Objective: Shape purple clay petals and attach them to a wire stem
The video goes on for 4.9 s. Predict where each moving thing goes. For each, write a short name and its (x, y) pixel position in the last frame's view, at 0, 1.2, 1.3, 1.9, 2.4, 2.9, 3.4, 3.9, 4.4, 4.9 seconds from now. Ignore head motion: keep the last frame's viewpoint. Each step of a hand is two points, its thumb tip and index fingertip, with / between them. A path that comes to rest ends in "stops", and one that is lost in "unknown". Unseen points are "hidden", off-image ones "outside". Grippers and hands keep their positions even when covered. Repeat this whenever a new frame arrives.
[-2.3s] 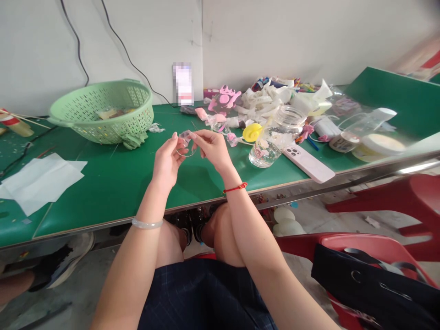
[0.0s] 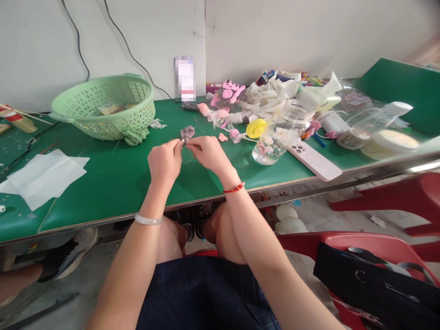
left hand: (182, 141)/(186, 148) (178, 127)/(185, 140) (177, 127)/(185, 140) (173, 130)/(176, 136) (171, 130)/(174, 135) (197, 147)/(174, 119) (194, 153)/(189, 130) (190, 151)/(185, 129) stops
right hand: (189, 146)/(192, 157) (191, 135)/(190, 141) (190, 136)/(188, 141) (187, 127)/(188, 137) (183, 127)/(188, 136) (187, 128)/(194, 137) (184, 139)/(192, 145) (193, 147)/(189, 150) (194, 146)/(187, 145) (194, 144)/(188, 149)

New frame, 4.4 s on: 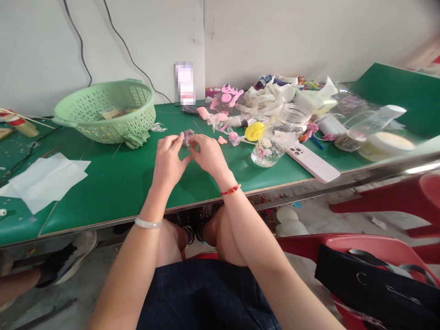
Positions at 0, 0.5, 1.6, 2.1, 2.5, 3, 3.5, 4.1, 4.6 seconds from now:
left hand: (187, 155)/(186, 134) (188, 155)/(186, 135) (176, 132)/(176, 136) (179, 134)/(184, 145) (180, 134)/(183, 143) (181, 134)/(180, 149) (178, 139)/(183, 146) (182, 137)/(187, 146) (172, 133)/(179, 141)
right hand: (194, 149)/(187, 148) (194, 147)/(188, 152) (187, 143)/(189, 145) (186, 150)/(183, 144) (188, 146)/(183, 146) (185, 146)/(184, 147) (186, 144)/(187, 148) (191, 140)/(192, 150) (188, 142)/(190, 147)

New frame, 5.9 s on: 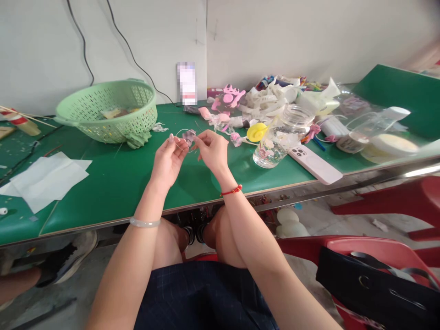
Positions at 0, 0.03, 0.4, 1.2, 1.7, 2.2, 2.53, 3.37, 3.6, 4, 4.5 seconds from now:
left hand: (176, 129)/(177, 141) (176, 129)/(177, 141) (167, 129)/(169, 139) (196, 141)/(192, 143) (191, 146)/(190, 148) (189, 145)/(187, 140) (191, 142)/(187, 141) (188, 135)/(187, 136) (188, 135)/(186, 139) (187, 138)/(188, 136) (186, 140)/(187, 140)
right hand: (194, 136)/(196, 145) (194, 136)/(196, 145) (183, 134)/(189, 141) (191, 127)/(197, 145) (187, 128)/(193, 138) (196, 118)/(198, 139) (196, 122)/(199, 139) (195, 131)/(197, 141) (195, 129)/(199, 143) (196, 134)/(201, 147) (196, 137)/(202, 150)

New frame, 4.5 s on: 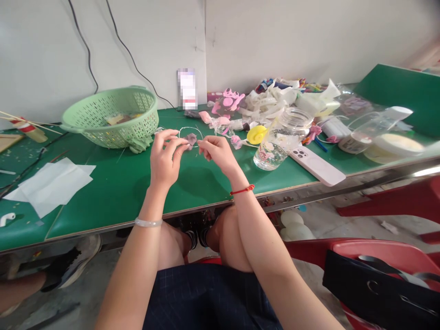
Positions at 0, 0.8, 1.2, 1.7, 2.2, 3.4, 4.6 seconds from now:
left hand: (187, 144)/(188, 144) (187, 144)/(188, 148) (190, 145)/(191, 149) (194, 147)/(194, 150) (194, 147)/(194, 150) (187, 139)/(187, 139) (190, 141)/(194, 143)
right hand: (197, 141)/(202, 154) (192, 132)/(195, 136) (184, 143)/(190, 134) (194, 134)/(193, 135) (197, 135)/(194, 134) (189, 136)/(195, 147) (193, 141)/(194, 149)

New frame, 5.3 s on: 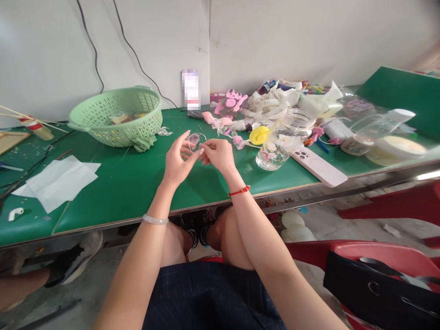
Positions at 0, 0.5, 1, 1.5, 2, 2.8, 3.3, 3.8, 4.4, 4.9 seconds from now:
lump of green clay: (145, 144) (145, 144) (145, 144) (145, 144) (145, 144) (154, 141) (196, 135) (188, 139) (182, 141) (159, 145)
left hand: (203, 150)/(191, 131) (198, 159)/(195, 137) (196, 164)/(196, 141) (193, 164)/(191, 145) (180, 158)/(174, 138) (158, 145)/(153, 137) (204, 142)/(197, 125) (191, 134)/(196, 136) (176, 129)/(189, 146) (156, 128)/(160, 144)
right hand: (198, 144)/(200, 152) (198, 148)/(198, 155) (202, 146)/(197, 153) (203, 147)/(198, 154) (202, 145)/(195, 150) (196, 156)/(199, 146) (196, 122)/(195, 130) (194, 125)/(190, 140) (184, 134)/(191, 148) (172, 125)/(195, 148)

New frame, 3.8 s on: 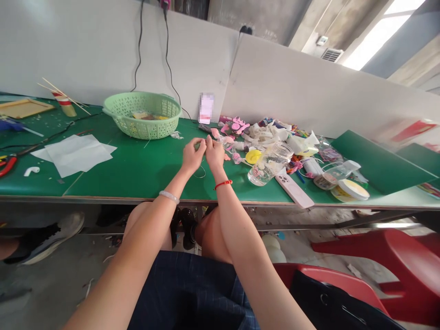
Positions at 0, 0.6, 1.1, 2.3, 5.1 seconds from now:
lump of green clay: (199, 145) (195, 145) (174, 144) hidden (150, 143)
left hand: (204, 141)/(207, 144) (193, 134)/(199, 150) (177, 130)/(176, 143) (182, 131)/(143, 119) (181, 141)/(203, 133)
right hand: (207, 135)/(200, 146) (199, 139)/(201, 152) (199, 130)/(209, 150) (241, 129)/(231, 150) (192, 137)/(196, 132)

